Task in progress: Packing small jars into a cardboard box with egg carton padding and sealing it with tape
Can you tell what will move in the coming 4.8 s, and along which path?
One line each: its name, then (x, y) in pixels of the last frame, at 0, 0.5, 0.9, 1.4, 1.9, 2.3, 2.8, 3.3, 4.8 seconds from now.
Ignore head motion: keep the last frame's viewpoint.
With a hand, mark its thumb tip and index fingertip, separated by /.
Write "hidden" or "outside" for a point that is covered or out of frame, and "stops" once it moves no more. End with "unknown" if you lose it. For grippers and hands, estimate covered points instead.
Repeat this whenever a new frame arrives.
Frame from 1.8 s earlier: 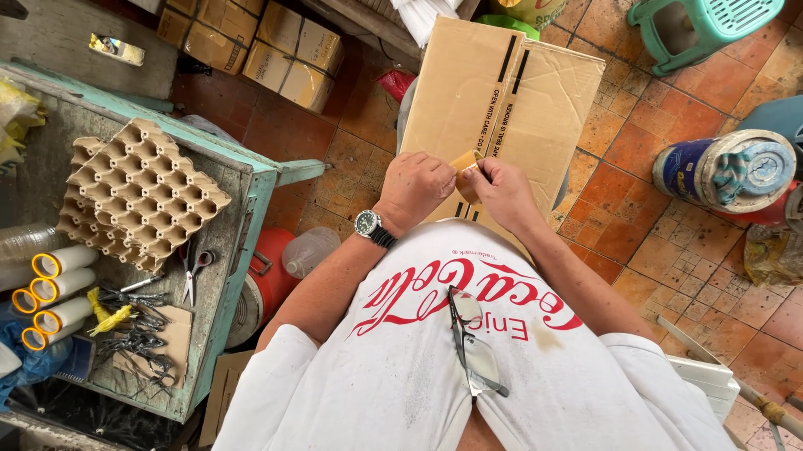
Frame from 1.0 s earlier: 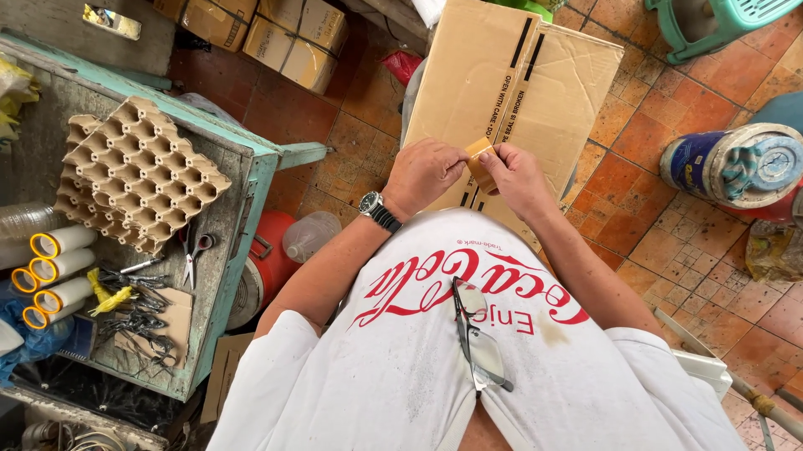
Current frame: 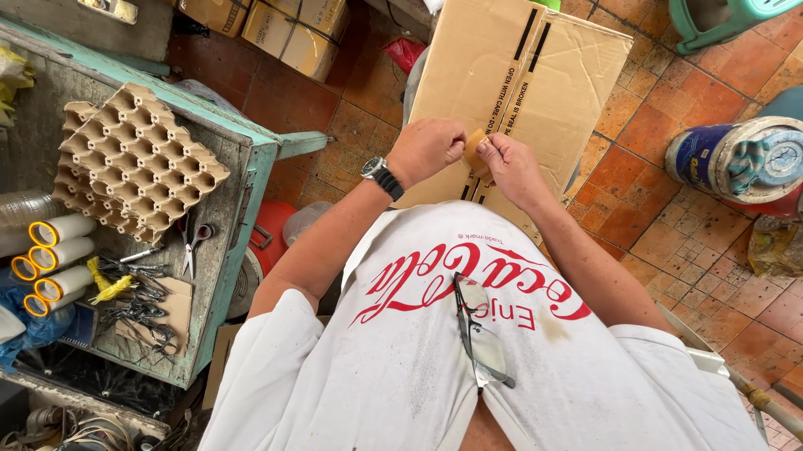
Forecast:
brown packing tape roll: (476, 150) (475, 148) (476, 149) (487, 160) (486, 183) (478, 169) (470, 158) (476, 157) (446, 116)
left hand: (461, 144)/(458, 146) (463, 152)/(450, 155) (464, 143)/(456, 143) (459, 147)/(476, 153) (474, 173)/(479, 176) (466, 162)/(461, 161) (455, 136)/(450, 141) (456, 136)/(459, 139) (397, 86)/(391, 94)
right hand: (480, 144)/(478, 159) (480, 143)/(478, 156) (482, 139)/(478, 155) (490, 125)/(488, 144) (466, 154)/(469, 167) (495, 126)/(483, 121) (463, 184)/(480, 176) (472, 179)/(487, 174) (452, 112)/(487, 116)

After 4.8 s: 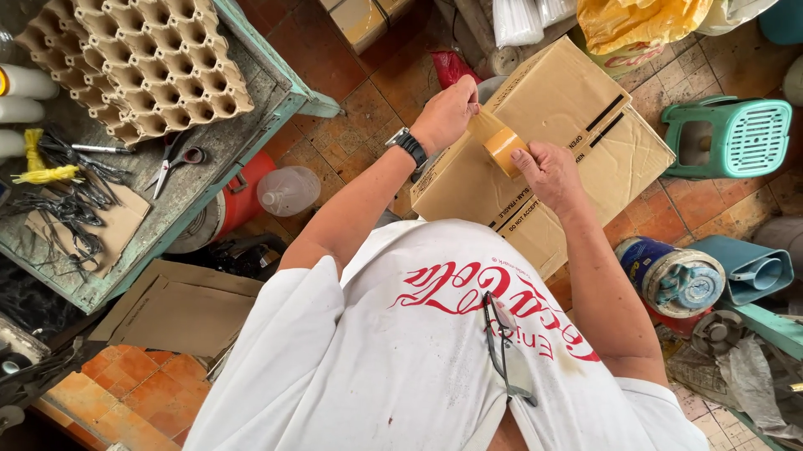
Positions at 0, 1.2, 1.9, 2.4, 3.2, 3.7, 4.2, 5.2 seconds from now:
brown packing tape roll: (507, 152) (504, 140) (503, 139) (583, 204) (632, 260) (632, 262) (630, 253) (614, 236)
left hand: (474, 104)/(468, 108) (476, 124)/(464, 116) (486, 170)/(485, 115) (494, 172)/(482, 118) (597, 230)/(626, 228) (594, 218)/(600, 214) (579, 212)/(599, 221) (579, 203)/(611, 214)
right hand: (515, 150)/(542, 168) (516, 146)/(521, 161) (508, 149)/(518, 162) (572, 194)/(594, 216) (619, 253)/(637, 285) (620, 252)/(627, 275) (623, 245)/(628, 268) (605, 229)/(617, 252)

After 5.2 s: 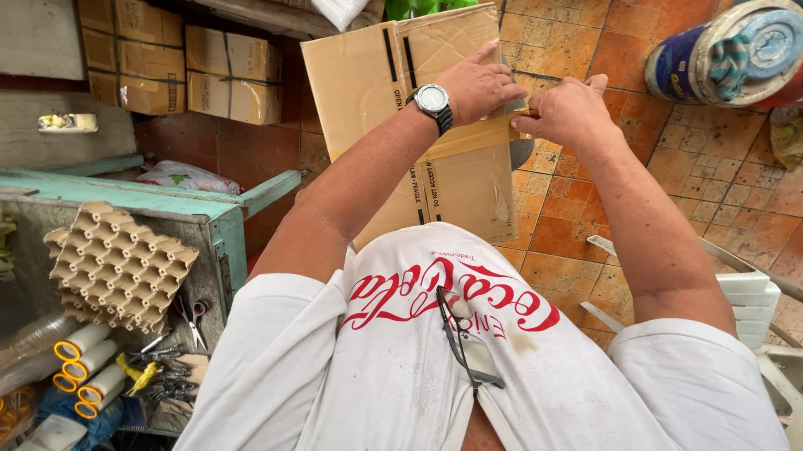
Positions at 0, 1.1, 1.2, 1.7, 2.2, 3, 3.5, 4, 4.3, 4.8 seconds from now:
left hand: (484, 112)/(519, 98) (401, 129)/(396, 85) (366, 129)/(351, 86) (328, 128)/(301, 100) (322, 135)/(347, 144) (383, 178)/(375, 144) (384, 174)/(375, 141) (380, 144)/(365, 110) (386, 32)/outside (395, 36)/(393, 25)
right hand: (514, 121)/(548, 132) (514, 112)/(536, 117) (515, 115)/(530, 119) (525, 120)/(515, 111) (459, 161)/(488, 118) (387, 181)/(395, 123) (394, 115)/(384, 78) (398, 65)/(393, 23) (394, 31)/(409, 30) (401, 23)/(415, 29)

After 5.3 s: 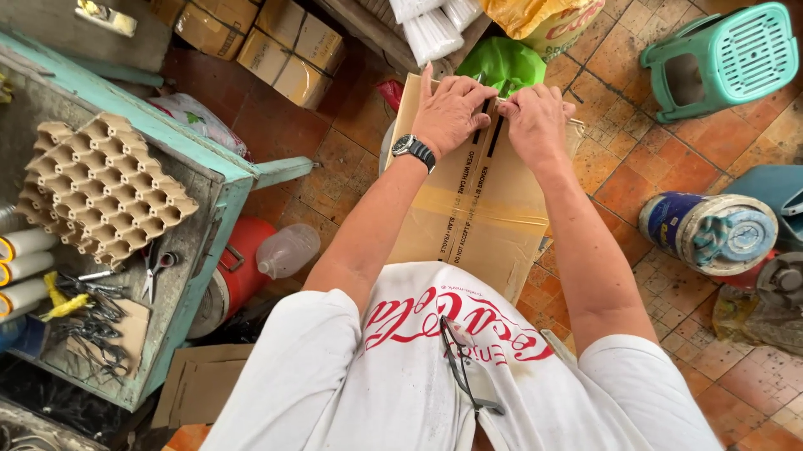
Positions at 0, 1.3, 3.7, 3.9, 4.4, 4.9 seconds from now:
large cardboard box with black print: (474, 198) (474, 192) (461, 188) stops
right hand: (500, 101)/(512, 112) (496, 107)/(503, 98) (426, 294)/(448, 267) (457, 295)/(467, 268) (533, 237)/(530, 234) (470, 255)/(472, 262)

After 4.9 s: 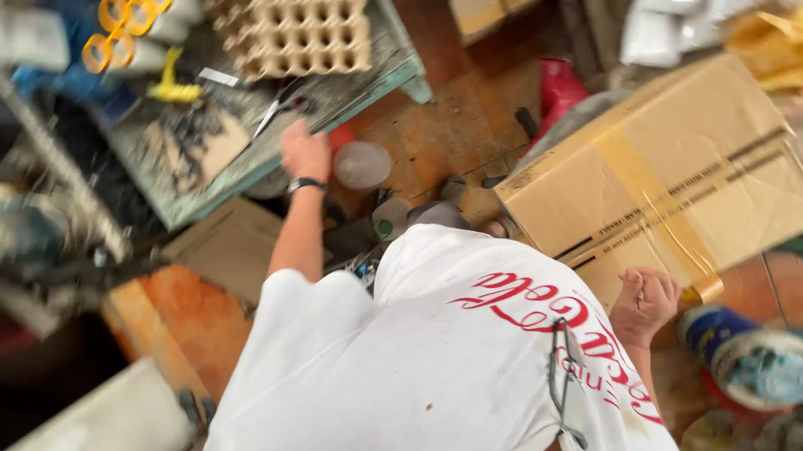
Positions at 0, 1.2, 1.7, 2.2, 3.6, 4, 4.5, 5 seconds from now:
brown packing tape roll: (703, 291) (703, 291) (703, 291) (703, 291) (660, 289) (653, 272) stops
black-handled scissors: (281, 105) (281, 131) (505, 221) (576, 253) (595, 339) (594, 340) (607, 319) (651, 304)
left hand: (316, 134)/(305, 120) (276, 166)/(276, 164) (489, 182)/(487, 182) (579, 193)/(601, 189) (655, 293)/(668, 276) (651, 278)/(659, 268) (648, 288)/(660, 269) (659, 291)/(674, 268)
right hand: (636, 268)/(623, 275) (560, 250)/(553, 256) (526, 223)/(516, 212) (553, 272)/(553, 253) (580, 340)/(579, 324) (581, 339)/(577, 320) (599, 320)/(591, 297) (645, 302)/(630, 280)

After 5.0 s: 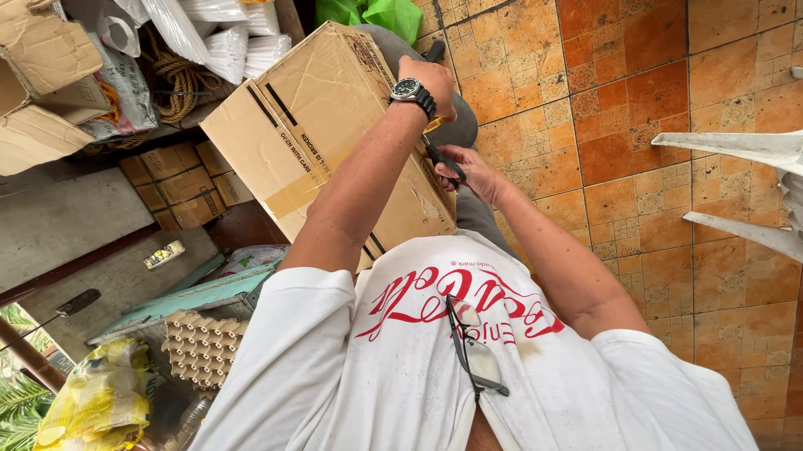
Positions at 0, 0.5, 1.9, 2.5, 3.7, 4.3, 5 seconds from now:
brown packing tape roll: (433, 123) (461, 93) (276, 169) (245, 265) (273, 306) (309, 280) outside
left hand: (456, 116)/(439, 87) (476, 90)/(448, 71) (269, 199)/(250, 170) (239, 287)/(233, 269) (291, 316)/(267, 292) (310, 307)/(263, 277) (322, 276)/(315, 262)
right hand: (436, 167)/(428, 159) (446, 164)/(443, 145) (413, 147)/(420, 107) (379, 163)/(396, 113) (314, 303)/(282, 250) (343, 277)/(326, 250) (303, 8)/outside

